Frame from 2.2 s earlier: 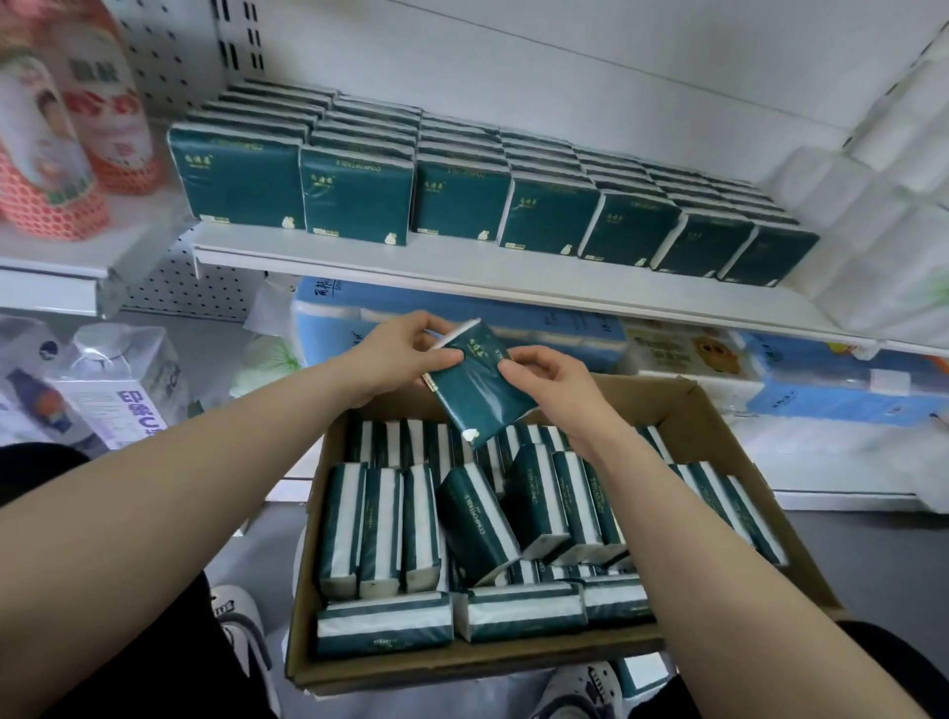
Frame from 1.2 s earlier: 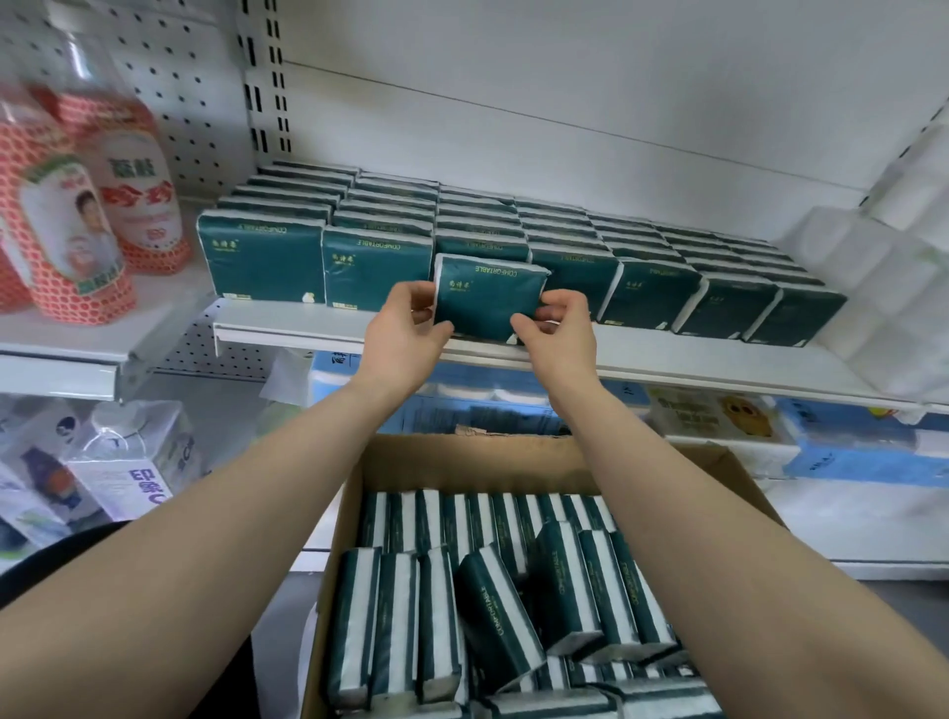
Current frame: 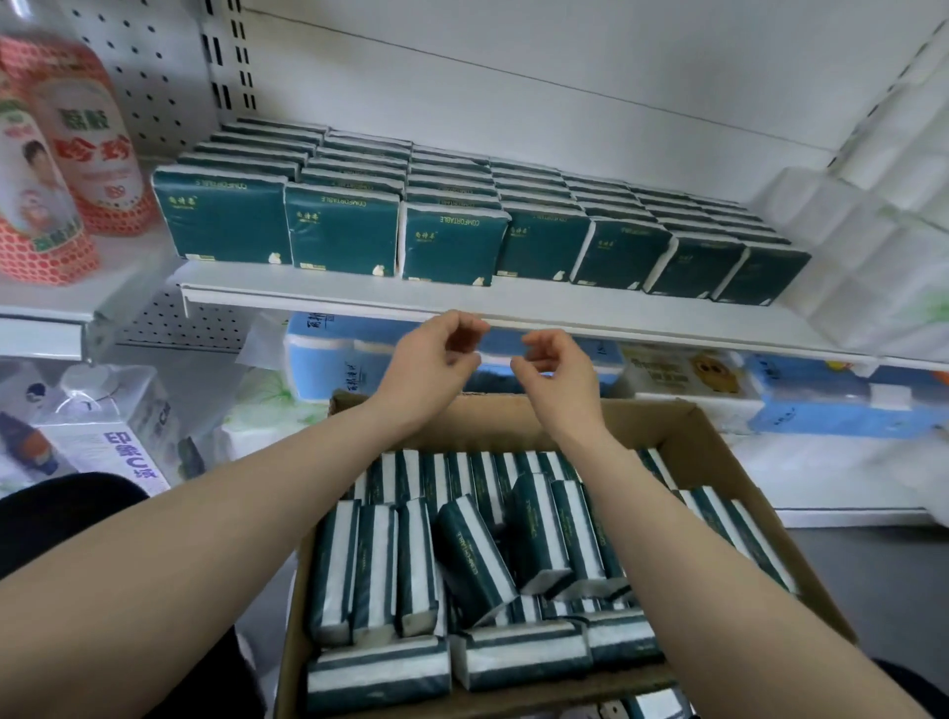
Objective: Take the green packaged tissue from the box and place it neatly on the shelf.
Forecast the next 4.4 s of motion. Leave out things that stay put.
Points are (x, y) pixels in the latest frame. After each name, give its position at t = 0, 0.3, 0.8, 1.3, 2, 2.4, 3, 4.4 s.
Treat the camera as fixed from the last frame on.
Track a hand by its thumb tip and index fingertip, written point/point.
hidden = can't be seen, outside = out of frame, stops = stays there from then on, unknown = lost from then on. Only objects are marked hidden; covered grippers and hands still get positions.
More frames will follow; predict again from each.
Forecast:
green tissue pack: (538, 532) (538, 532) (519, 515) (509, 430) (554, 289) (561, 273) (546, 255) (546, 257)
green tissue pack: (474, 559) (474, 559) (474, 559) (474, 559) (474, 559) (474, 559) (474, 559) (486, 527)
left hand: (472, 354)/(486, 331) (494, 439)/(505, 419) (487, 485)/(499, 449) (489, 415)/(492, 395) (505, 302)/(503, 267) (517, 296)/(509, 255) (504, 299)/(497, 253) (459, 494)/(477, 475)
right hand: (517, 359)/(523, 343) (522, 465)/(538, 447) (515, 488)/(519, 451) (540, 396)/(539, 388) (580, 291)/(599, 279) (587, 273)/(606, 250) (570, 282)/(590, 252) (488, 485)/(501, 498)

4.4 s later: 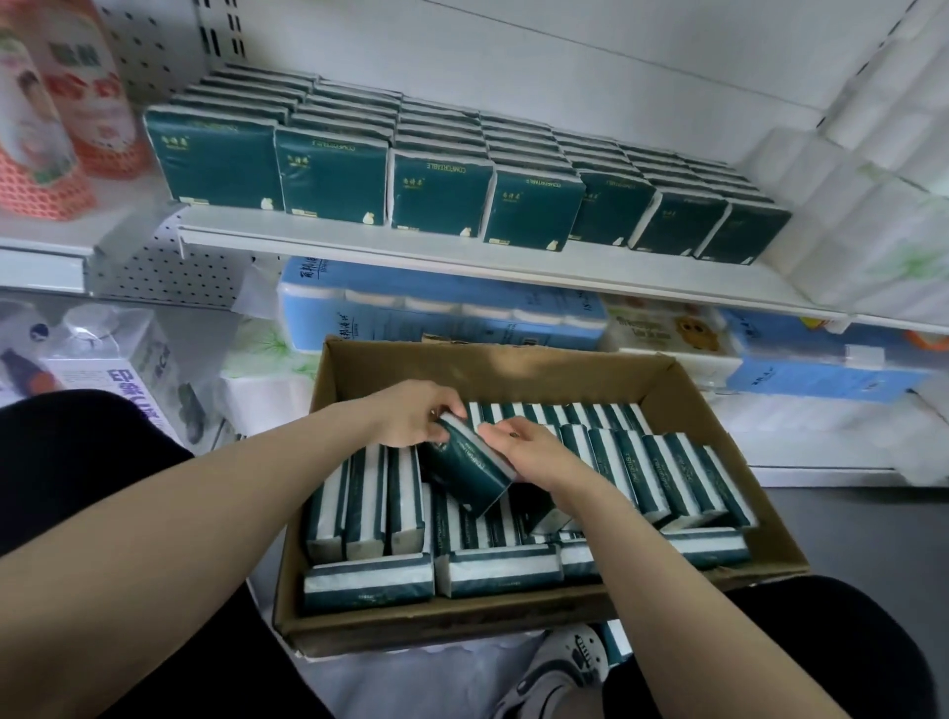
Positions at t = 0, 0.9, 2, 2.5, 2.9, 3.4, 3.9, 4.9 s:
green tissue pack: (470, 463) (541, 344) (630, 232) (618, 223) stops
green tissue pack: (546, 504) (546, 504) (546, 504) (546, 504) (546, 504) (546, 504) (544, 478) (540, 378)
left hand: (446, 433)/(463, 417) (514, 338)/(492, 310) (587, 251)/(591, 213) (580, 254)/(588, 218) (581, 253)/(587, 218) (556, 349)/(578, 322) (514, 456)/(536, 412) (503, 366)/(498, 346)
right hand: (472, 422)/(485, 438) (573, 337)/(582, 330) (654, 246)/(670, 226) (642, 249)/(660, 225) (640, 252)/(664, 223) (618, 348)/(623, 323) (544, 443)/(560, 445) (572, 385)/(583, 371)

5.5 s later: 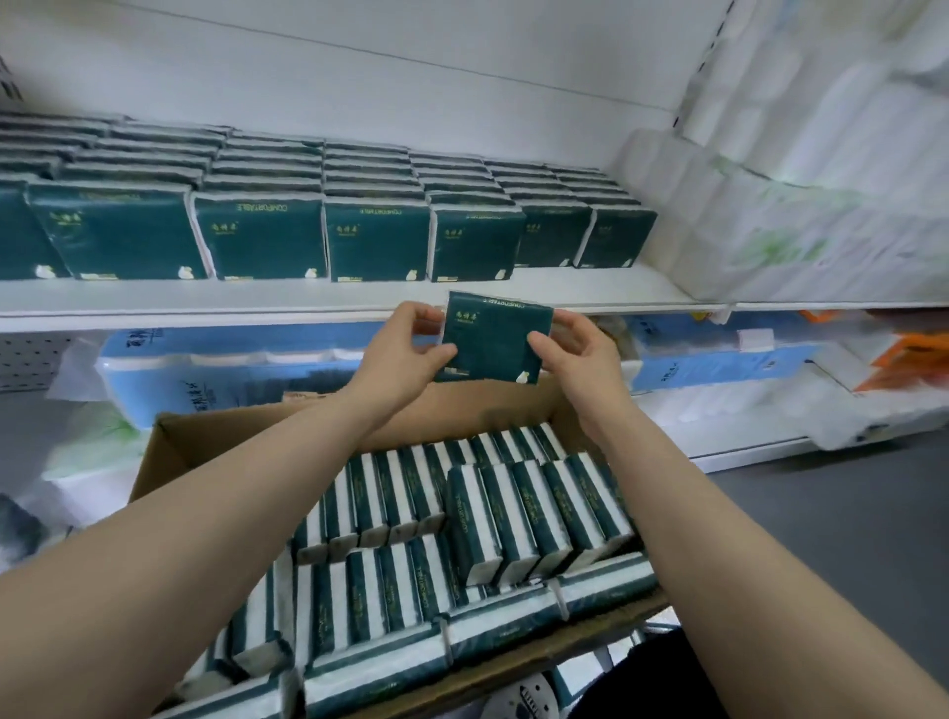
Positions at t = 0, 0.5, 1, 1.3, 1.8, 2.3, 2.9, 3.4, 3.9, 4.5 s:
green tissue pack: (494, 338) (576, 267) (569, 254) (563, 248) stops
green tissue pack: (473, 523) (473, 523) (473, 523) (473, 523) (473, 523) (473, 523) (467, 533) (458, 496) (509, 397) (631, 290)
left hand: (453, 341)/(442, 319) (537, 288)/(529, 247) (537, 295)/(530, 246) (532, 293)/(527, 243) (521, 306)/(523, 262) (469, 437)/(491, 411) (442, 526)/(471, 470) (438, 482)/(440, 444) (472, 382)/(457, 368) (597, 297)/(591, 256)
right hand: (535, 335)/(542, 314) (608, 267)/(621, 243) (590, 272)/(607, 249) (578, 272)/(598, 241) (574, 292)/(600, 252) (514, 432)/(518, 401) (455, 558)/(491, 532) (482, 478)/(487, 452) (550, 387)/(560, 374) (670, 274)/(676, 265)

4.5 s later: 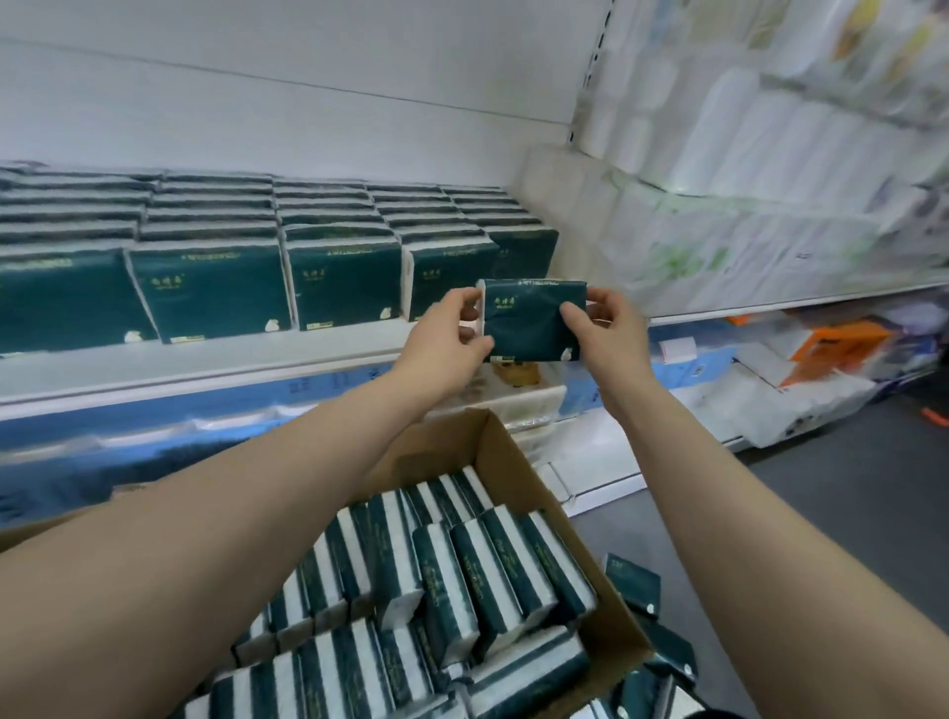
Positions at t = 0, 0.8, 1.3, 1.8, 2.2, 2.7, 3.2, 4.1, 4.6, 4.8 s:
green tissue pack: (532, 320) (535, 280) (529, 275) stops
green tissue pack: (393, 557) (393, 557) (393, 557) (393, 557) (373, 587) (367, 600) (246, 553) outside outside outside
left hand: (490, 334)/(481, 287) (506, 322)/(496, 267) (507, 326)/(495, 273) (418, 415)/(443, 387) (357, 543)/(382, 490) (351, 569)/(371, 489) (213, 519)/(225, 454) outside outside outside
right hand: (568, 300)/(576, 289) (552, 296)/(575, 269) (539, 297)/(548, 271) (478, 397)/(483, 363) (392, 540)/(416, 541) (380, 586)/(408, 555) (330, 524)/(348, 486) outside outside outside

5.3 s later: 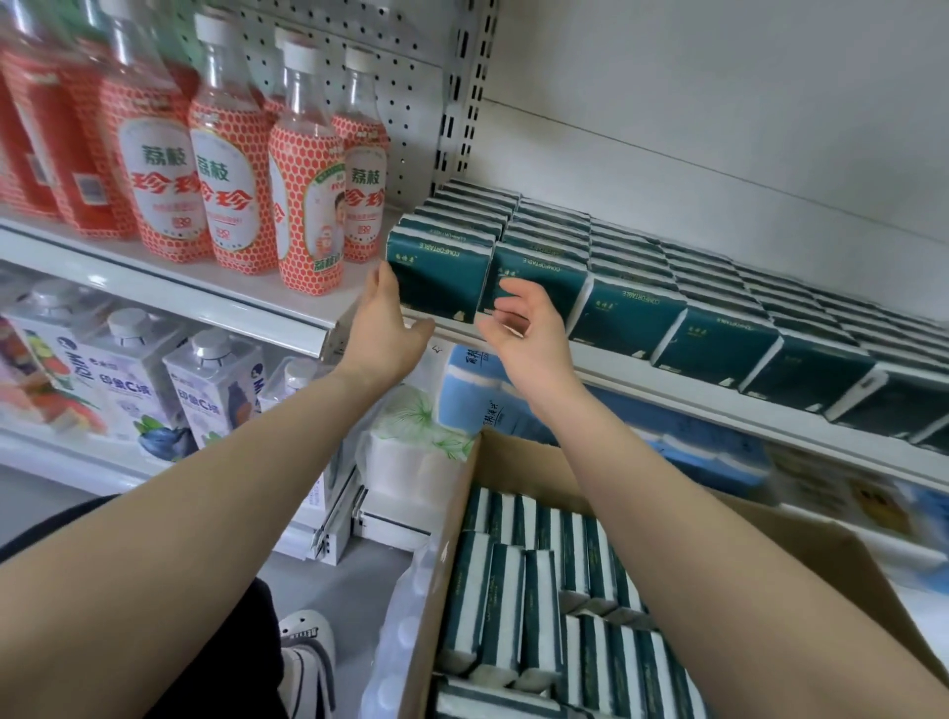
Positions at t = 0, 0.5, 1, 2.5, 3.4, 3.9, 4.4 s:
green tissue pack: (540, 618) (540, 618) (548, 622) (536, 315) (533, 299) stops
green tissue pack: (501, 612) (501, 612) (501, 612) (501, 612) (501, 612) (501, 612) (550, 639)
left hand: (429, 319)/(406, 271) (529, 521)/(543, 498) (532, 557)/(546, 541) (504, 336)/(487, 298) (510, 339)/(491, 294) (569, 497)/(585, 469) (533, 620)/(563, 564)
right hand: (484, 319)/(503, 280) (541, 520)/(555, 493) (544, 636)/(566, 587) (565, 321)/(588, 298) (573, 351)/(582, 315) (589, 505)/(602, 490) (540, 616)/(569, 628)

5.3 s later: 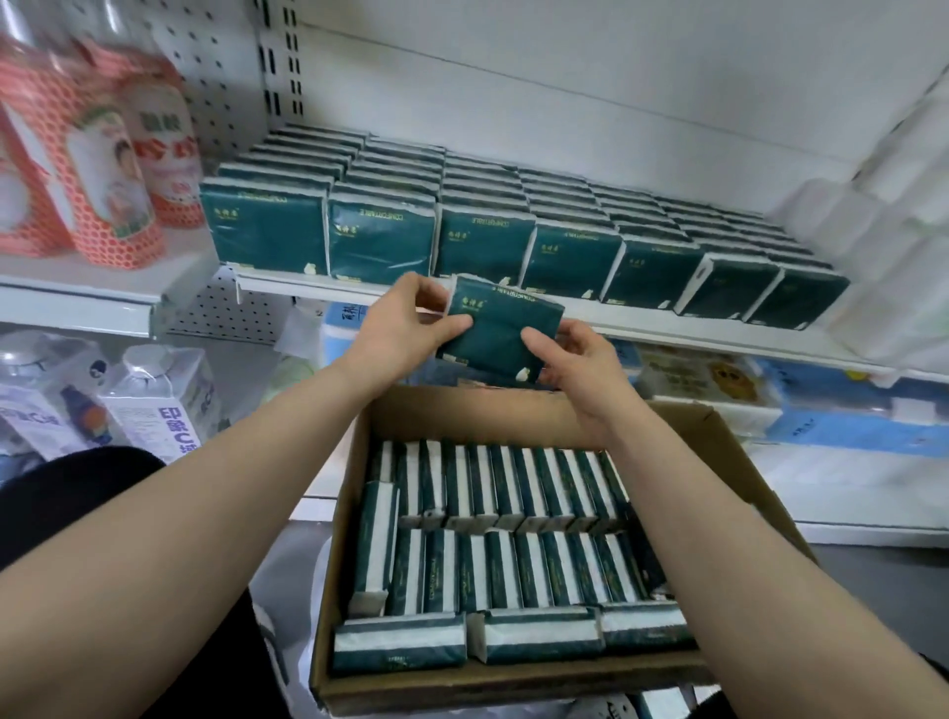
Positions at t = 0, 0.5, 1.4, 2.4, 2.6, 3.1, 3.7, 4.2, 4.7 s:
green tissue pack: (500, 329) (491, 269) (485, 259) stops
green tissue pack: (374, 547) (374, 547) (374, 547) (395, 544) (420, 529) (469, 426) (594, 329) (591, 281) (582, 272)
left hand: (468, 317)/(443, 299) (459, 293)/(436, 249) (457, 305)/(436, 252) (384, 513)/(422, 478) (404, 502)/(433, 453) (445, 415)/(431, 373) (555, 325)/(545, 287) (558, 311)/(542, 261) (560, 324)/(551, 277)
right hand: (523, 332)/(532, 329) (514, 270)/(530, 254) (517, 297)/(542, 270) (372, 540)/(403, 515) (412, 524)/(421, 492) (501, 411)/(514, 404) (631, 325)/(636, 316) (623, 289)/(644, 271) (604, 300)/(625, 275)

